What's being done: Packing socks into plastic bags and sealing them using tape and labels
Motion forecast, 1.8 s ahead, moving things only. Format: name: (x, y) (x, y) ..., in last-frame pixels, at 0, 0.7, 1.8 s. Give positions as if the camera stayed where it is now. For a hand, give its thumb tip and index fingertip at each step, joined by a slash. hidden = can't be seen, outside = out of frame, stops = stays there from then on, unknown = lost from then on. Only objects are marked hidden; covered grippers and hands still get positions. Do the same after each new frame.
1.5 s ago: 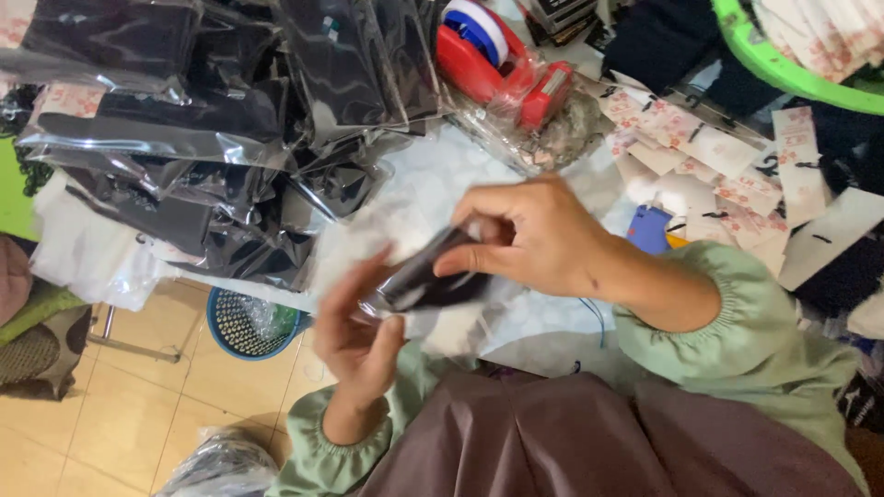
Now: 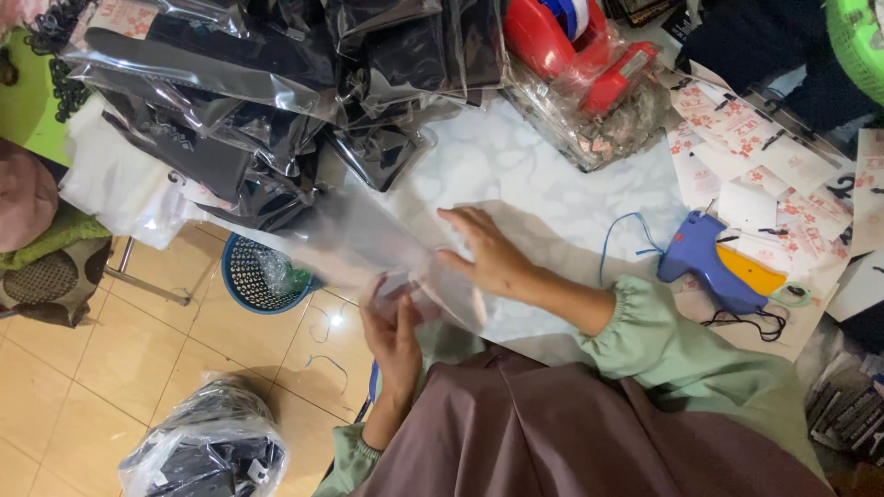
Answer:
empty clear plastic bag: (376, 257) (121, 213) hidden
green plastic basket of labels: (859, 48) (859, 48) outside
left hand: (400, 300)/(376, 282) (130, 222)/(62, 212) unknown
right hand: (443, 257)/(438, 215) (468, 226)/(457, 217) outside

